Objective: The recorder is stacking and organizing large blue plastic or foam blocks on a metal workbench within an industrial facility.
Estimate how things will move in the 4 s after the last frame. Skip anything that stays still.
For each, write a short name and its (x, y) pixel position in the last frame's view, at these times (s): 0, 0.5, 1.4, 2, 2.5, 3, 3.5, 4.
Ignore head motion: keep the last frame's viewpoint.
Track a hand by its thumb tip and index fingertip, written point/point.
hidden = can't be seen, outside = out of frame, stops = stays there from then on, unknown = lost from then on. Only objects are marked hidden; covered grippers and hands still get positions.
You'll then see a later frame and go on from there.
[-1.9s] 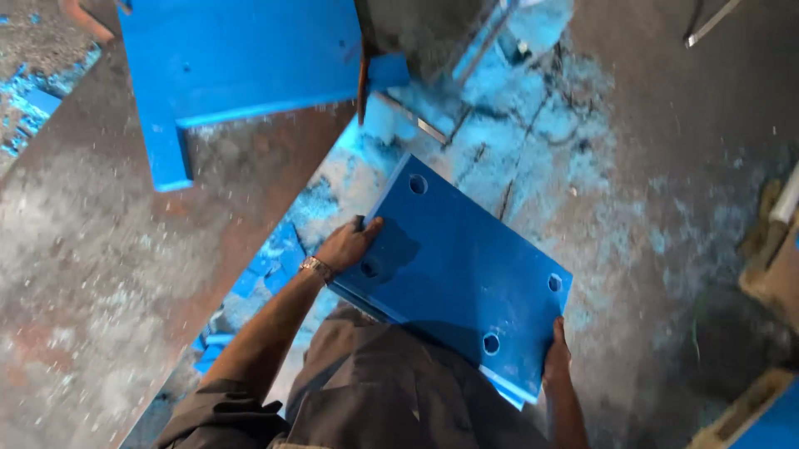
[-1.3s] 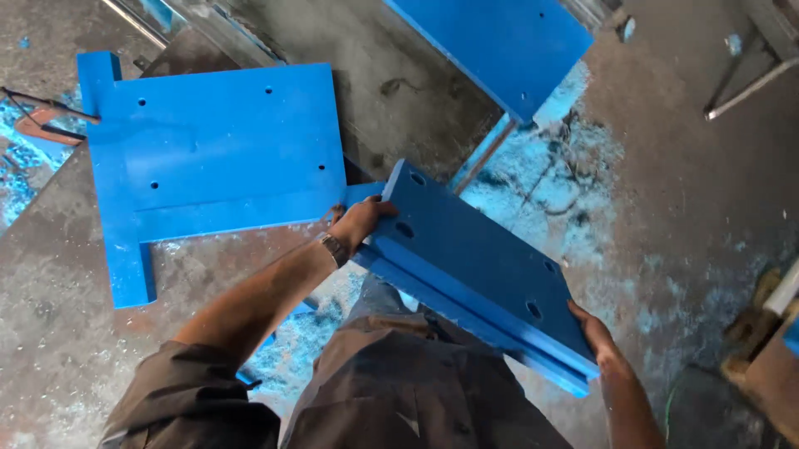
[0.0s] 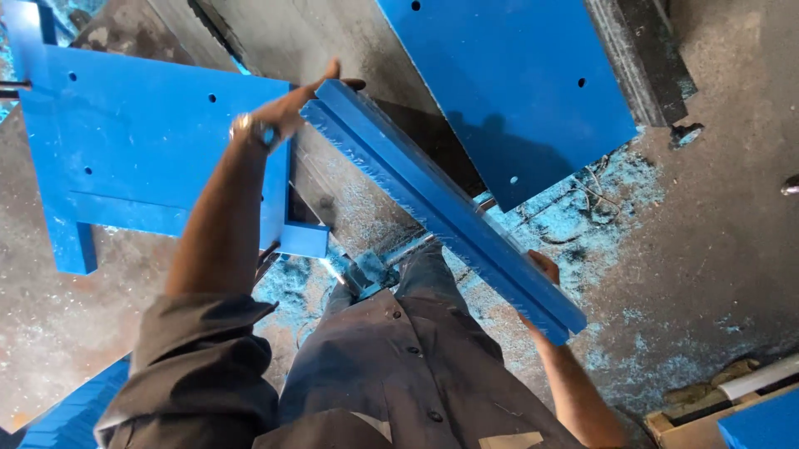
pair of blue plastic plates with holes: (443, 212) (494, 155) (537, 82) (511, 118) (506, 214) (506, 214) hidden hidden
left hand: (343, 83)/(353, 80) (372, 49)/(360, 17) (413, 27)/(359, 20) (423, 91)/(373, 105) (461, 314)/(458, 303) outside outside outside
right hand: (522, 283)/(534, 258) (523, 271)/(535, 249) (576, 197)/(571, 195) (564, 218)/(553, 220) (577, 282)/(551, 260) outside/(296, 428) outside outside

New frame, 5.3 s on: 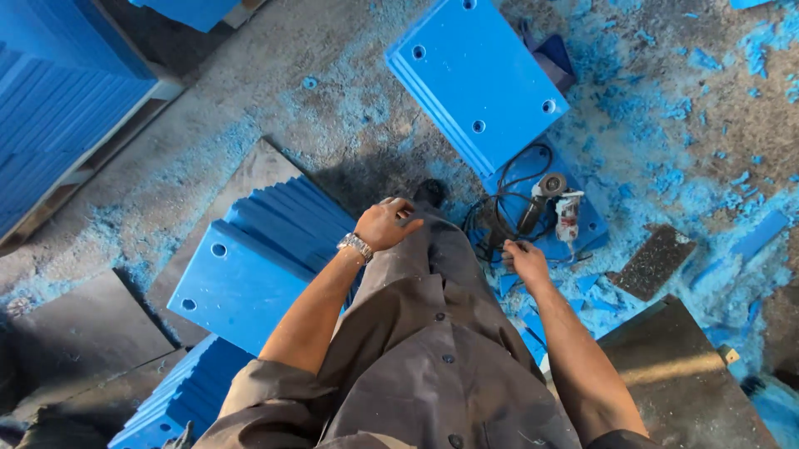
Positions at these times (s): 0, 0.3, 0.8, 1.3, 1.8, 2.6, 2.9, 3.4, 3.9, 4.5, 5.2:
pair of blue plastic plates with holes: (481, 77) (481, 77) (478, 110) (477, 105) (483, 93) (465, 108) (467, 105) (431, 116) (455, 95) (468, 105) (425, 249)
left hand: (420, 223)/(410, 209) (419, 121)/(412, 122) (418, 57)/(406, 38) (436, 30)/(424, 18) (437, 24)/(425, 13) (404, 63)/(394, 50) (410, 45)/(394, 48) (391, 35)/(370, 33) outside outside (442, 93)/(436, 115)
right hand: (506, 241)/(504, 248) (497, 198)/(496, 205) (494, 169)/(499, 179) (528, 148)/(529, 165) (529, 138)/(531, 151) (492, 164)/(497, 175) (502, 158)/(498, 172) (470, 189)/(452, 201) (520, 167)/(513, 176) (550, 177)/(544, 171) (519, 348)/(498, 334)

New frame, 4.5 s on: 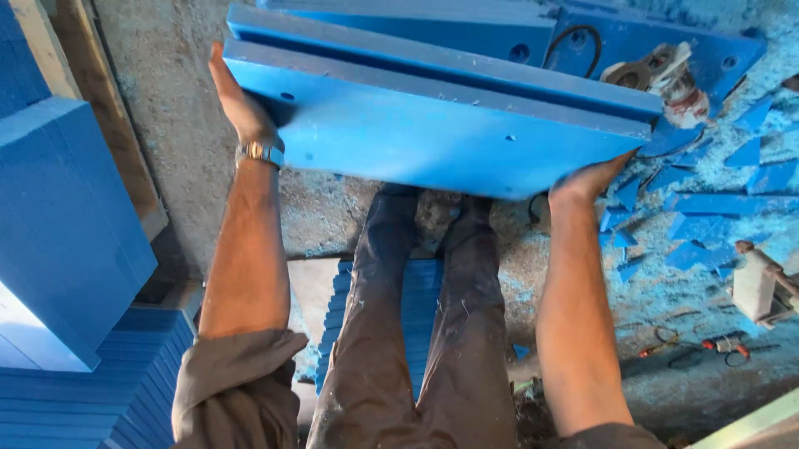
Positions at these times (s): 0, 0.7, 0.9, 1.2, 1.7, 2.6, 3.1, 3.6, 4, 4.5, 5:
pair of blue plastic plates with holes: (437, 110) outside outside outside outside outside outside outside outside outside outside
left hand: (211, 65)/(242, 45) (400, 443)/(415, 378) outside outside outside outside outside outside outside outside outside
right hand: (639, 146)/(620, 120) outside/(688, 446) outside outside outside outside outside outside outside outside outside

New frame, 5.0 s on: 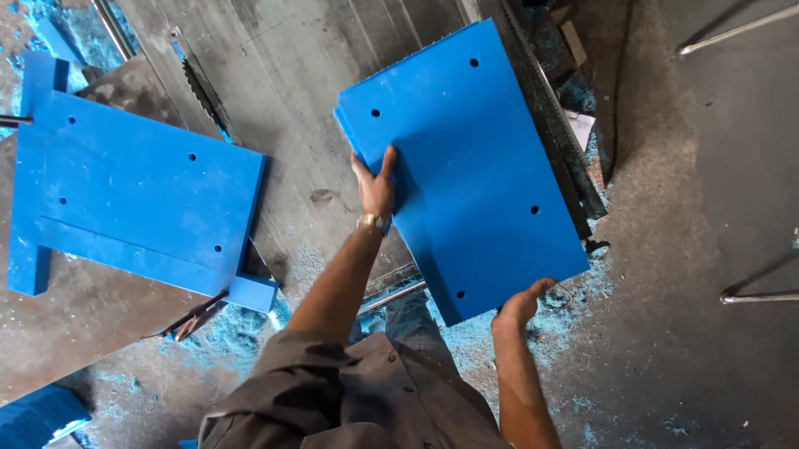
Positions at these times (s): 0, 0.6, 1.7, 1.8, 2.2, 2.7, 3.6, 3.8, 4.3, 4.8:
pair of blue plastic plates with holes: (464, 168) (468, 151) hidden hidden hidden hidden hidden hidden hidden hidden
left hand: (390, 150)/(352, 153) (398, 149)/(364, 134) outside outside outside outside outside outside outside outside
right hand: (554, 283)/(533, 279) (541, 253)/(533, 287) (212, 350)/(229, 349) (174, 350)/(191, 347) (18, 426)/(36, 417) outside outside outside outside outside

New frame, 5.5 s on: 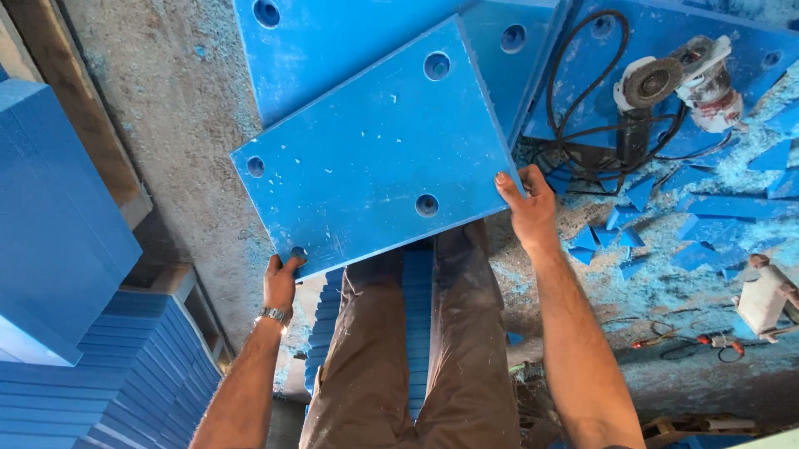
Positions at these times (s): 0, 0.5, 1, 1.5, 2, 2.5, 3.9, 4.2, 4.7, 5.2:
pair of blue plastic plates with holes: (381, 152) (405, 91) (404, 83) (429, 136) (411, 156) (413, 127) outside outside outside outside
left hand: (299, 260)/(297, 255) (286, 159)/(269, 151) (259, 100)/(267, 109) (286, 170)/(294, 169) (253, 161)/(273, 171) (194, 104)/(236, 102) outside outside outside outside
right hand: (499, 180)/(510, 192) (520, 171)/(518, 181) (520, 142)/(524, 140) (571, 165)/(560, 166) (600, 170)/(586, 186) (637, 107)/(570, 82) outside outside outside outside

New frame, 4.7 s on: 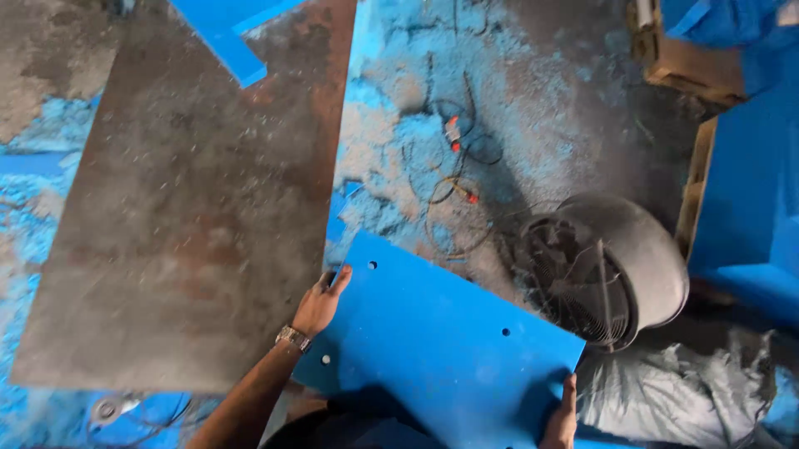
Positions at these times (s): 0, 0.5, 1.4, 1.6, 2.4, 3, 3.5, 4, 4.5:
pair of blue plastic plates with holes: (439, 355) (489, 204) outside outside outside outside outside outside outside
left hand: (343, 270)/(326, 269) (417, 119)/(402, 142) outside outside outside outside outside outside outside
right hand: (573, 379)/(556, 374) (607, 238)/(590, 242) outside outside outside outside outside outside outside

